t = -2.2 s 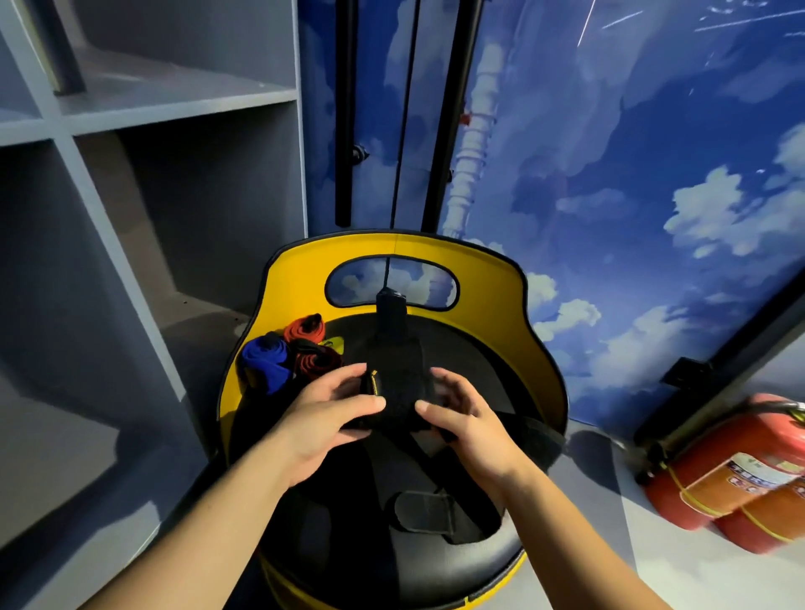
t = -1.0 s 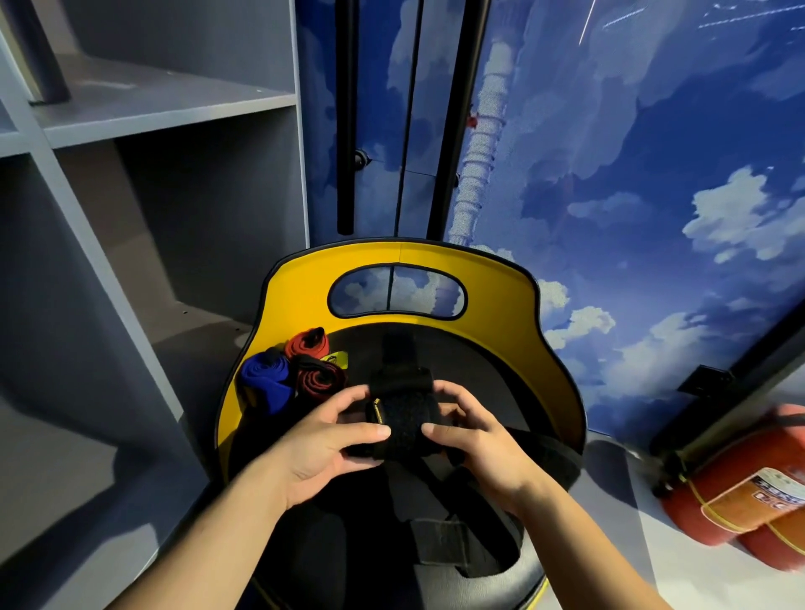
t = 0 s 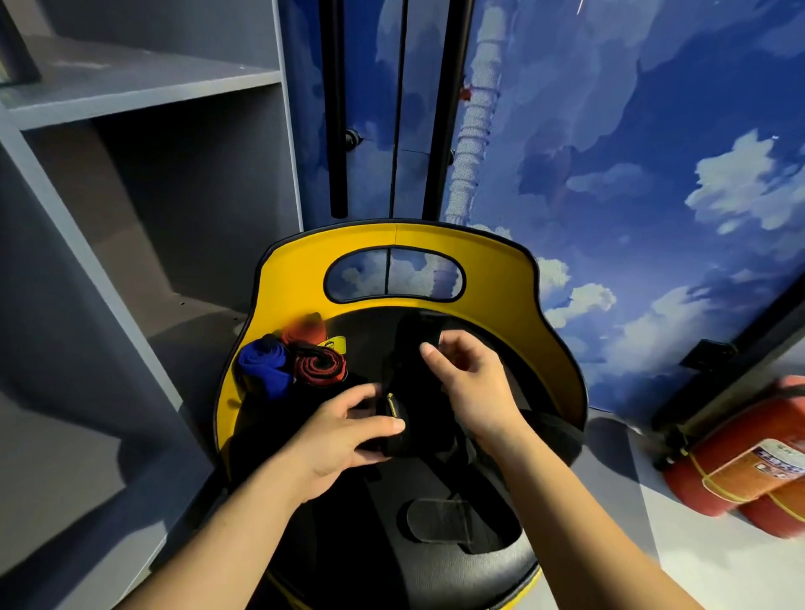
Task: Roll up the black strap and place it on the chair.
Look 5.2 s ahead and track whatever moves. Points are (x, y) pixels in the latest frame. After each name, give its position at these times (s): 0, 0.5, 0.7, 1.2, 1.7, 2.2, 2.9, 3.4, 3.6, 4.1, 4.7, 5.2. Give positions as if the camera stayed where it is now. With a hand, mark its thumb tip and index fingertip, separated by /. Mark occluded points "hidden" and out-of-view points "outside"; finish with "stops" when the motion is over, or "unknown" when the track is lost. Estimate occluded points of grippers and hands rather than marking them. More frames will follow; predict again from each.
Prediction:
black rolled strap with orange-yellow logo: (406, 409) (378, 391) (373, 387) (389, 384) (400, 381) (405, 379) (408, 380) (414, 396) (420, 398) (403, 397) (409, 402) (423, 424)
left hand: (401, 429)/(398, 392) (375, 388)/(365, 370) (362, 375)/(353, 362) (372, 373)/(368, 367) (377, 373)/(386, 378) (382, 358)/(392, 373) (402, 390)/(399, 383) (410, 440)/(399, 361) (414, 441)/(384, 337) (392, 396)/(393, 367) (402, 403)/(389, 366) (416, 430)/(421, 390)
right hand: (423, 346)/(426, 352) (413, 380)/(402, 362) (432, 391)/(405, 378) (409, 404)/(439, 399) (417, 400)/(446, 374) (415, 400)/(424, 382) (414, 408)/(425, 367) (425, 386)/(419, 370) (427, 392)/(424, 362) (414, 402)/(418, 355) (451, 350)/(446, 343) (468, 344)/(468, 332)

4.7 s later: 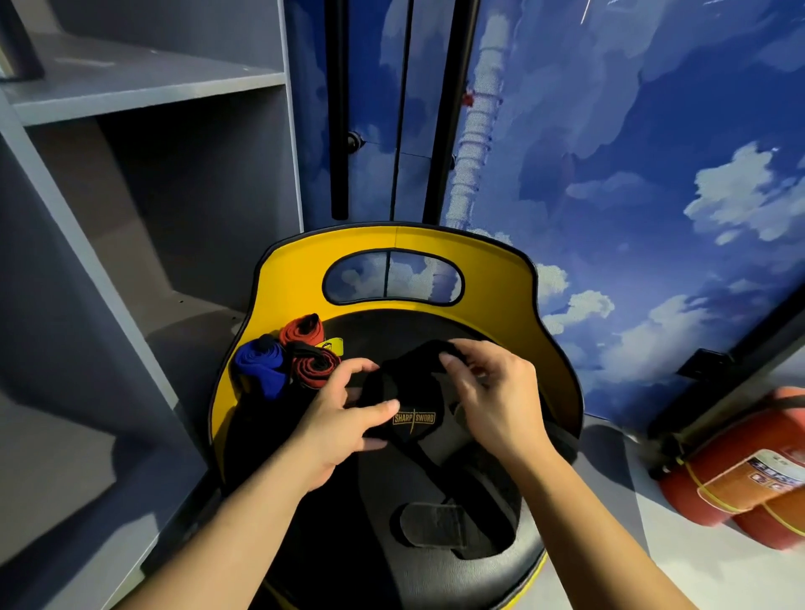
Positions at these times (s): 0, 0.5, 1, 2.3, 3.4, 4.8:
black rolled strap with orange-yellow logo: (405, 405) (420, 428) (419, 435) (406, 378) (416, 399) (354, 458)
left hand: (398, 406)/(386, 369) (412, 433)/(417, 394) (425, 442)/(427, 397) (387, 376)/(378, 360) (419, 439)/(414, 351) (329, 491)/(330, 440)
right hand: (448, 354)/(443, 347) (465, 349)/(465, 336) (478, 346)/(480, 335) (418, 386)/(424, 348) (433, 362)/(414, 369) (358, 496)/(376, 439)

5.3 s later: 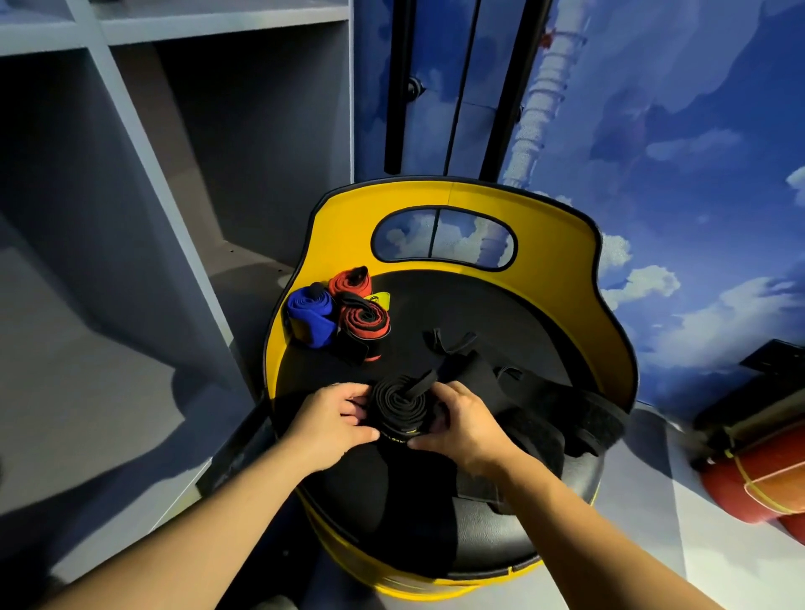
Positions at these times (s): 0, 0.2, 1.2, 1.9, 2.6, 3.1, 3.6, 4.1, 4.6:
black rolled strap with orange-yellow logo: (401, 406) (403, 405) (401, 392) (318, 359) (320, 351) (322, 360) stops
black XUEYING wrist strap: (518, 430) (518, 430) (518, 430) (518, 430) (518, 430) (518, 430) (518, 430) (490, 408) (483, 396)
left hand: (375, 439)/(372, 389) (392, 443)/(377, 376) (393, 426)/(378, 371) (309, 385)/(286, 352) (313, 368)/(296, 342) (382, 378)/(382, 370) (447, 457)/(457, 464) (454, 394)/(446, 397) (467, 365)/(450, 356)
right hand: (410, 446)/(416, 388) (397, 448)/(420, 394) (400, 432)/(416, 388) (324, 389)/(345, 341) (335, 384)/(352, 343) (404, 380)/(405, 368) (514, 463)/(510, 463) (507, 400)/(518, 383) (495, 387)/(499, 391)

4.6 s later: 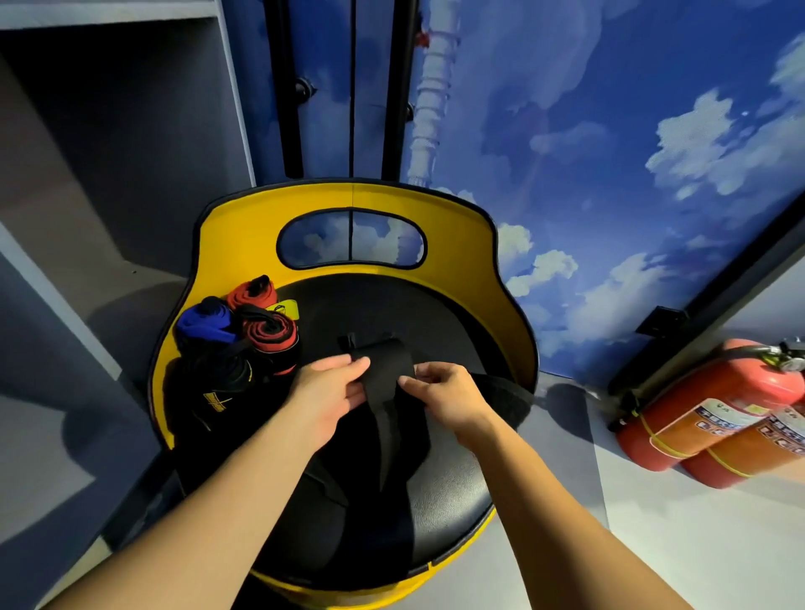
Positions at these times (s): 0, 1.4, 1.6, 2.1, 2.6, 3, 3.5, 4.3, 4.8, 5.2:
black XUEYING wrist strap: (387, 396) (294, 323) (291, 316) (358, 226) (291, 187) (393, 226) (360, 256) (389, 325) (375, 368) (366, 372)
left hand: (371, 367)/(357, 359) (384, 240)/(395, 243) (372, 248)/(357, 242) (254, 51)/(189, 168) (259, 71)/(289, 46) (314, 235)/(357, 218) (276, 118)/(283, 97) (241, 166)/(227, 98) (311, 213)/(296, 172) (236, 177)/(240, 173)
right hand: (402, 385)/(406, 389) (467, 174)/(440, 133) (368, 210)/(351, 158) (392, 98)/(444, 121) (401, 78)/(355, 138) (378, 65)/(357, 113) (353, 187)/(321, 157) (422, 98)/(381, 83) (440, 120)/(391, 88) (457, 125)/(411, 129)

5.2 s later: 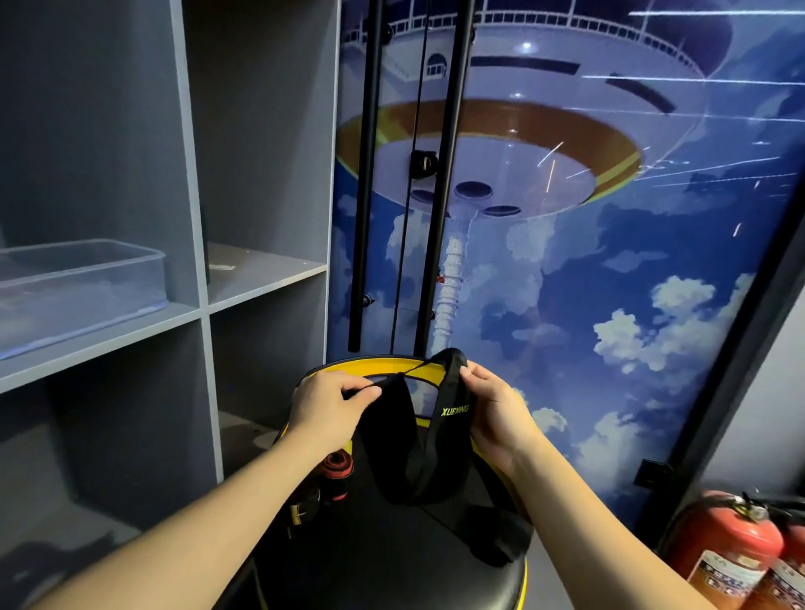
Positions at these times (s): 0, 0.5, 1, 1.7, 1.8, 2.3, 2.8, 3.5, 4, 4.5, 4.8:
black XUEYING wrist strap: (421, 459) (418, 483) (426, 442) (425, 431) (426, 427) (425, 488) (400, 476) (383, 482) (381, 486) (369, 465) (374, 443)
black XUEYING wrist strap: (491, 532) (491, 532) (491, 532) (491, 532) (491, 532) (491, 532) (491, 532) (477, 529) (473, 535) (428, 445) (428, 428)
left hand: (376, 382)/(375, 380) (340, 396)/(338, 400) (368, 434)/(367, 417) (411, 358)/(412, 344) (415, 351)/(416, 339) (406, 370)/(413, 363) (392, 419)/(390, 408) (382, 451)/(376, 448) (377, 455)/(378, 451) (355, 446)/(353, 434) (360, 415)/(366, 406)
right hand: (453, 371)/(438, 370) (479, 368)/(473, 374) (442, 368)/(431, 358) (448, 356)/(446, 349) (455, 354)/(451, 352) (445, 371)/(446, 372) (415, 417)/(414, 417) (445, 499)/(449, 494) (464, 517)/(475, 507) (438, 427)/(438, 430) (437, 392)/(433, 397)

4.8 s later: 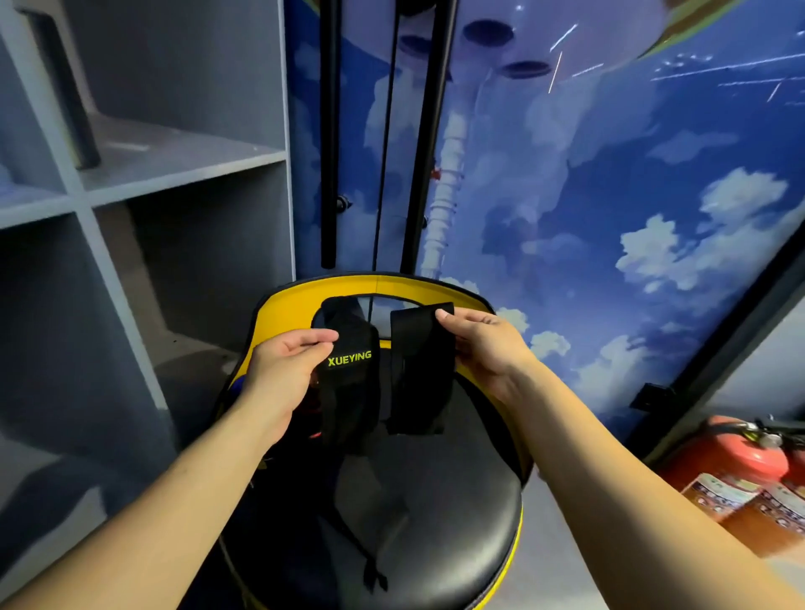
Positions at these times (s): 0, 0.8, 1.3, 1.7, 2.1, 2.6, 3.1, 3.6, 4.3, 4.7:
black XUEYING wrist strap: (348, 384) (360, 396) (347, 396) (343, 408) (315, 381) (368, 390) (375, 431) (319, 459) (322, 383) (335, 448)
black XUEYING wrist strap: (421, 369) (471, 364) (461, 348) (459, 372) (437, 341) (480, 317) (459, 355) (420, 433) (456, 321) (456, 330)
left hand: (329, 347)/(336, 337) (385, 304)/(385, 300) (397, 303)/(387, 288) (391, 290)/(379, 278) (367, 240)/(354, 233) (371, 249)/(367, 269) (401, 288)/(390, 278) (382, 271)/(377, 283) (331, 276)/(322, 249) (399, 280)/(395, 263)
right hand: (433, 318)/(427, 324) (455, 228)/(452, 237) (455, 216)/(437, 232) (485, 233)/(483, 242) (470, 335)/(463, 273) (487, 266)/(483, 228) (475, 268)/(468, 242) (383, 367)/(387, 279) (502, 261)/(486, 225) (468, 292)/(456, 231)

